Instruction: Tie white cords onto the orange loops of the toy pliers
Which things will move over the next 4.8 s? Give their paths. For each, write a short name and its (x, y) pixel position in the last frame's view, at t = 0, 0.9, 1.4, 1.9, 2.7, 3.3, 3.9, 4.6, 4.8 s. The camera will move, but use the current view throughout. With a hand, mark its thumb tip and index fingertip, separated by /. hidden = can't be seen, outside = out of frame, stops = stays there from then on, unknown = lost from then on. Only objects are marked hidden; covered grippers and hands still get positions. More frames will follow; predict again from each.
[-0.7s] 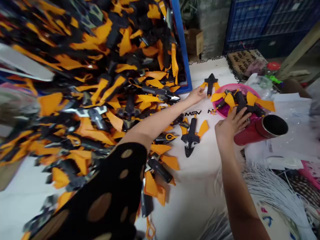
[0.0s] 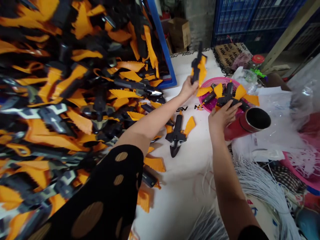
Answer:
black and orange toy pliers: hidden (195, 79) outside outside outside hidden hidden hidden hidden
bunch of black and orange toy pliers: (227, 97) (224, 90) (81, 161) (38, 215) outside hidden hidden hidden hidden
right hand: (217, 109)/(232, 100) (199, 117)/(207, 95) (121, 181)/(103, 162) (102, 203)/(95, 182) (84, 224)/(72, 216) outside/(85, 239) outside/(32, 231) (136, 190)/(148, 171) (137, 191)/(146, 172)

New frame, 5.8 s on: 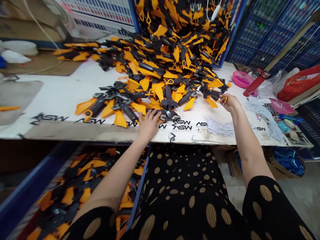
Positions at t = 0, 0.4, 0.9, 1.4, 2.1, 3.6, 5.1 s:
black and orange toy pliers: (212, 94) (218, 89) (186, 123) (183, 122) (184, 121) (187, 127) (186, 124)
black and orange toy pliers: (169, 100) (169, 100) (169, 100) (170, 105) stops
white cord: hidden hidden hidden hidden (206, 123) (187, 148) (181, 147)
left hand: (162, 120)/(162, 112) (162, 119)/(162, 112) (156, 120)/(156, 112) (172, 118)/(164, 105) (179, 125)/(176, 121) (186, 151)/(185, 151) (176, 147)/(178, 149)
right hand: (222, 95)/(222, 95) (218, 107)/(221, 105) (179, 140)/(179, 135) (205, 135)/(201, 131) (209, 125)/(205, 121) (189, 148)/(188, 150) (184, 148)/(183, 144)

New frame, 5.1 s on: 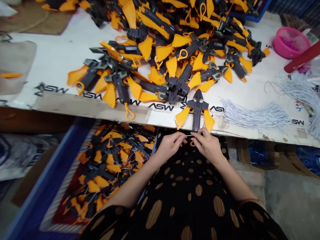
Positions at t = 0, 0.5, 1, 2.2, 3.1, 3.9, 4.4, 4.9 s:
white cord: (189, 136) (175, 139) (175, 128) (180, 128) (166, 137) (179, 136) (179, 137) (182, 137)
left hand: (183, 136)/(186, 138) (171, 138)/(175, 143) (171, 130)/(175, 130) (181, 128)/(182, 130) (161, 138)/(164, 141) (177, 137)/(176, 138) (178, 137)/(177, 138) (179, 136)/(180, 138)
right hand: (193, 139)/(191, 133) (175, 141)/(170, 138) (183, 127)/(182, 128) (181, 128)/(180, 126) (168, 139)/(166, 138) (178, 134)/(178, 137) (179, 137)/(179, 139) (184, 139)/(184, 139)

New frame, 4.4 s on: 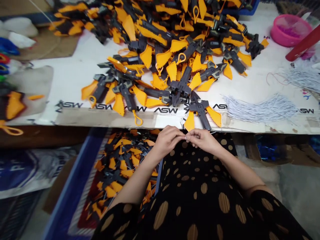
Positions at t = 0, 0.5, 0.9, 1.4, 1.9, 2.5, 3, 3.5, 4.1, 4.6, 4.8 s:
white cord: (186, 137) (189, 136) (188, 134) (183, 135) (184, 135) (201, 134) (218, 135) (202, 144) (202, 140) (208, 143) (213, 139)
left hand: (185, 137)/(184, 138) (186, 135)/(187, 138) (184, 136)/(187, 137) (180, 135)/(180, 135) (177, 135)/(180, 136) (188, 134)/(190, 130) (205, 137)/(208, 130) (214, 125)/(214, 125) (208, 126)/(210, 125) (212, 127)/(211, 129) (214, 125)/(211, 127)
right hand: (185, 137)/(186, 139) (190, 138)/(191, 138) (187, 136)/(188, 137) (185, 137)/(186, 138) (188, 137)/(189, 139) (216, 136)/(211, 133) (233, 137)/(230, 135) (200, 149)/(197, 148) (210, 150)/(209, 143) (218, 141)/(215, 136) (220, 138)/(217, 133)

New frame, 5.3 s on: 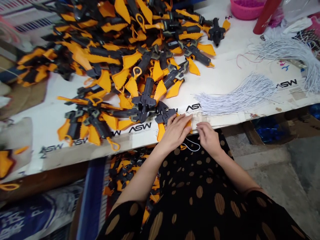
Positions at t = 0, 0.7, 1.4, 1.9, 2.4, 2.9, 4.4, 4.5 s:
white cord: (193, 145) (189, 139) (184, 139) (183, 146) (184, 141) stops
left hand: (190, 127)/(193, 117) (185, 142)/(187, 143) (178, 146)/(183, 145) (182, 146)/(181, 149) (181, 147)/(179, 149) (174, 149)/(176, 151) (174, 135)/(173, 128) (180, 130)/(172, 120)
right hand: (200, 128)/(198, 129) (190, 142)/(188, 141) (182, 145)/(183, 145) (183, 147)/(181, 150) (179, 150)/(184, 151) (178, 151)/(180, 151) (196, 135)/(195, 134) (206, 123)/(205, 121)

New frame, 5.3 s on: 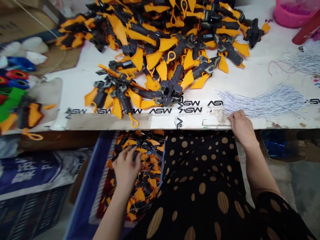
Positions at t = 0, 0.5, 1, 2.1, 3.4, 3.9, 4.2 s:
black and orange toy pliers: (172, 86) (178, 80) (195, 112) (195, 110) stops
white cord: hidden (227, 119) (228, 113) (208, 135) (206, 136) (204, 134) (180, 134)
left hand: (141, 153)/(137, 148) (183, 77)/(175, 74) (197, 119)/(208, 119) (195, 138)/(194, 135) (196, 138)/(194, 134) (192, 134)/(192, 137) (166, 135)/(169, 138)
right hand: (229, 117)/(230, 118) (230, 119)/(232, 123) (233, 117)/(230, 111) (198, 136)/(196, 136) (198, 135)/(197, 134) (193, 136)/(192, 130) (192, 135)/(188, 128)

